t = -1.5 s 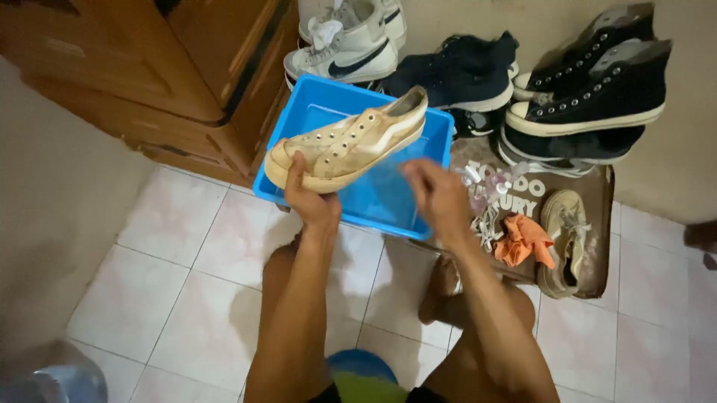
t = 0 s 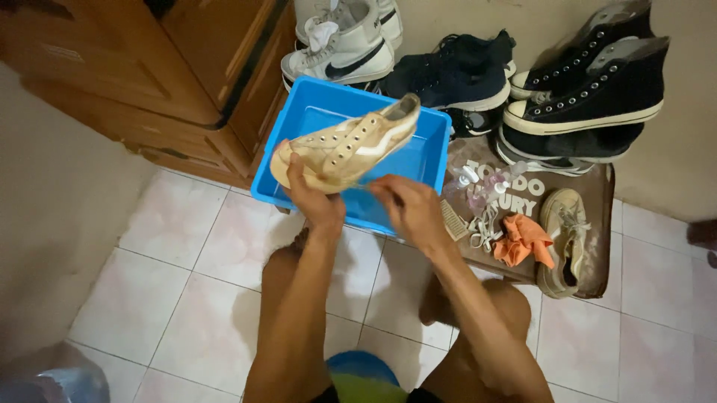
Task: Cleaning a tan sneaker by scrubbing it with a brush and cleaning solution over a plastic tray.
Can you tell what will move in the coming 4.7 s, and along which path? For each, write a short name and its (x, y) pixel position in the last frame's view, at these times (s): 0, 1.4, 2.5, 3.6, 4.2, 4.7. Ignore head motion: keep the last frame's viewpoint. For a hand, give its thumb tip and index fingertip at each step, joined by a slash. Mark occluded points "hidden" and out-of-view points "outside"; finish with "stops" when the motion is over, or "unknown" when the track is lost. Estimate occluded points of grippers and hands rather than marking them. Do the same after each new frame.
toothbrush: (358, 187) (372, 167) (429, 145) (443, 139) (446, 144) (408, 160)
left hand: (288, 150)/(285, 141) (279, 151)/(279, 136) (260, 155)/(279, 143) (267, 150)/(286, 140) (372, 177)/(343, 135) (366, 166)/(332, 132)
right hand: (372, 185)/(369, 189) (393, 178)/(391, 182) (447, 152)/(443, 154) (459, 151)/(454, 151) (421, 170)/(438, 152) (432, 161)/(425, 165)

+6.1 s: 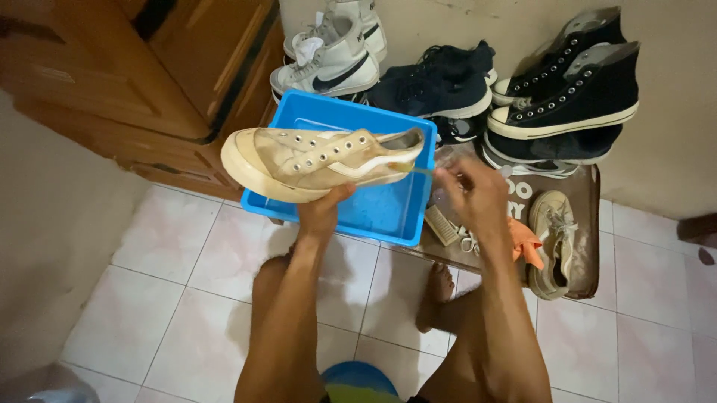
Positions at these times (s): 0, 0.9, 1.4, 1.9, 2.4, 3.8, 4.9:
tan sneaker without laces: (323, 160) (318, 159) (329, 158) (330, 161) (323, 161) (337, 166) (338, 168)
toothbrush: (413, 169) (429, 158) (412, 167) (423, 167) (427, 162) (405, 156) (380, 177)
left hand: (356, 186)/(316, 147) (336, 174)/(301, 144) (331, 173)/(309, 145) (329, 171)/(313, 145) (343, 176)/(314, 148) (377, 189)/(343, 159) (375, 188)/(351, 162)
right hand: (428, 170)/(442, 178) (447, 161)/(456, 170) (428, 165)/(439, 173) (439, 167)/(447, 177) (445, 166)/(458, 176) (419, 161)/(433, 175) (399, 178)/(402, 193)

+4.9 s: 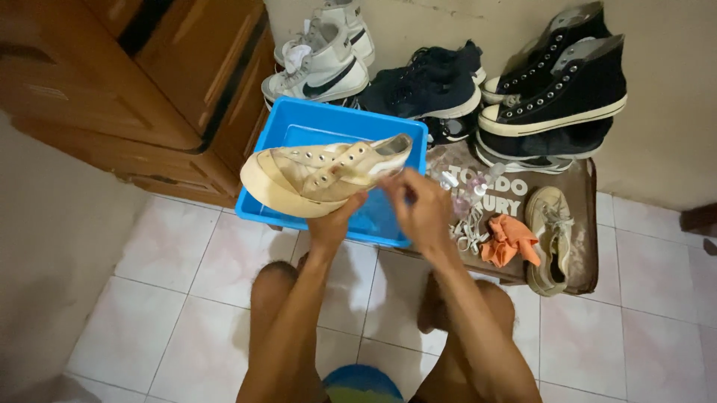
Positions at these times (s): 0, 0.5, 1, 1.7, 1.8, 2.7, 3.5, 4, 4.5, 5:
tan sneaker without laces: (327, 174) (323, 171) (312, 169) (317, 164) (310, 162) (315, 163) (311, 161) (314, 159) (308, 159) (321, 167)
toothbrush: (367, 180) (377, 165) (368, 173) (375, 174) (393, 162) (362, 178) (413, 140) (383, 167) (410, 148) (359, 185)
left hand: (365, 192)/(340, 167) (364, 196)/(338, 170) (351, 192)/(316, 167) (357, 187)/(339, 174) (353, 182)/(330, 167) (351, 181)/(322, 165) (335, 180)/(305, 157) (329, 177)/(303, 155) (331, 178)/(309, 160) (363, 190)/(341, 177)
right hand: (386, 181)/(389, 195) (388, 170)/(399, 186) (385, 175)/(395, 190) (390, 177)/(404, 189) (409, 167)/(424, 181) (378, 178)/(386, 193) (428, 151)/(437, 164) (399, 172)/(407, 185) (423, 158)/(430, 172) (375, 188)/(384, 204)

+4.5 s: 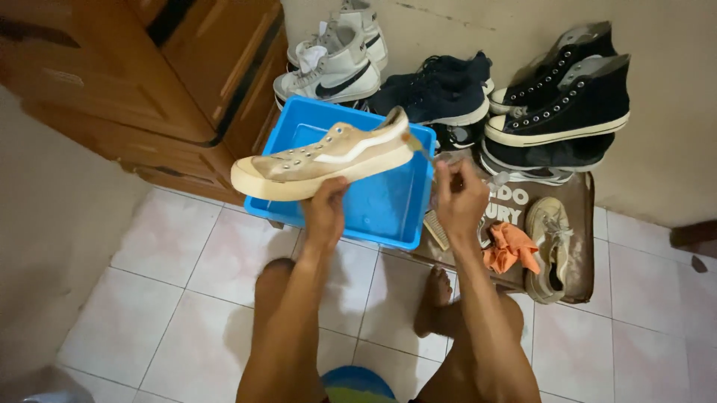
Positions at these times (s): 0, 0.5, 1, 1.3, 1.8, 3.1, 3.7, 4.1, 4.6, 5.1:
tan sneaker without laces: (325, 158) (338, 166) (334, 165) (342, 168) (345, 167) (349, 167) (349, 170) (348, 168) (346, 166) (333, 167)
toothbrush: (425, 152) (373, 185) (410, 160) (404, 172) (388, 185) (408, 170) (405, 174) (392, 178) (390, 171) (387, 163)
left hand: (347, 177)/(325, 158) (378, 190)/(357, 176) (373, 193)/(350, 171) (376, 194)/(357, 176) (380, 193)/(364, 180) (383, 195)/(367, 171) (382, 199)/(365, 175) (386, 193)/(370, 167) (381, 195)/(364, 169) (378, 185)/(365, 171)
right hand: (437, 163)/(442, 176) (388, 189)/(397, 205) (422, 171)/(435, 184) (416, 172)/(427, 183) (401, 189)/(408, 196) (422, 175)/(433, 188) (420, 178)/(433, 189) (410, 180)/(418, 193) (405, 177)/(415, 190) (399, 177)/(411, 195)

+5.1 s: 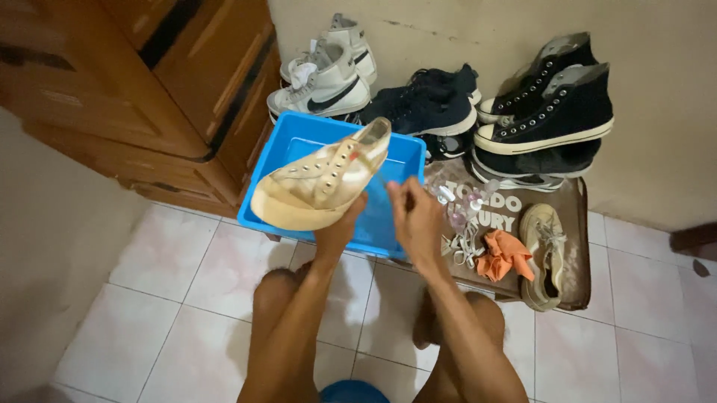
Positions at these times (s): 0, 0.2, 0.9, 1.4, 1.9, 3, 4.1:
tan sneaker without laces: (322, 178) (325, 181) (318, 181) (316, 180) (302, 175) (322, 173) (313, 172)
toothbrush: (374, 172) (383, 160) (381, 161) (390, 160) (382, 175) (387, 183) (404, 176)
left hand: (367, 194)/(353, 181) (366, 194)/(350, 183) (363, 192)/(348, 186) (357, 192)/(342, 185) (345, 183)/(327, 178) (350, 197)/(332, 180) (353, 191)/(327, 171)
right hand: (387, 186)/(399, 204) (396, 170)/(403, 194) (389, 177)/(400, 195) (395, 174)/(404, 194) (390, 191)/(403, 209) (399, 187)/(413, 200) (414, 181)/(428, 190)

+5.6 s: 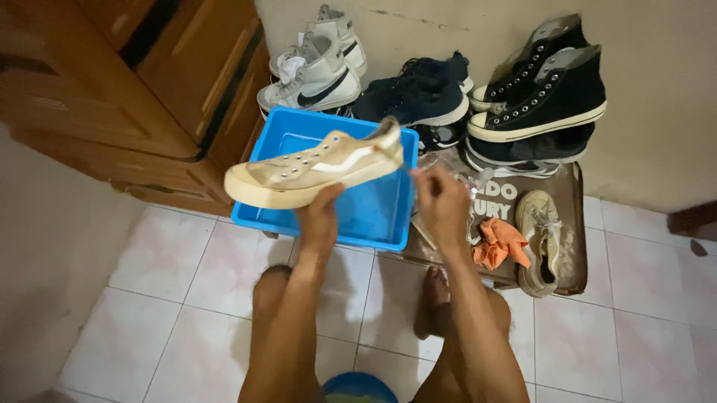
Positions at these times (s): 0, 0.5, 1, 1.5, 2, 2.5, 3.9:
toothbrush: (397, 162) (413, 162) (388, 173) (393, 172) (359, 192) (385, 171) (416, 157)
left hand: (347, 182)/(313, 156) (348, 183)/(322, 159) (363, 190)/(331, 163) (368, 196)/(343, 166) (373, 190)/(348, 170) (348, 185)/(315, 159) (310, 174)/(299, 157)
right hand: (414, 171)/(416, 190) (427, 169)/(428, 186) (400, 180)/(410, 194) (405, 180)/(413, 192) (370, 202)/(386, 215) (395, 181)/(407, 193) (431, 169)/(439, 183)

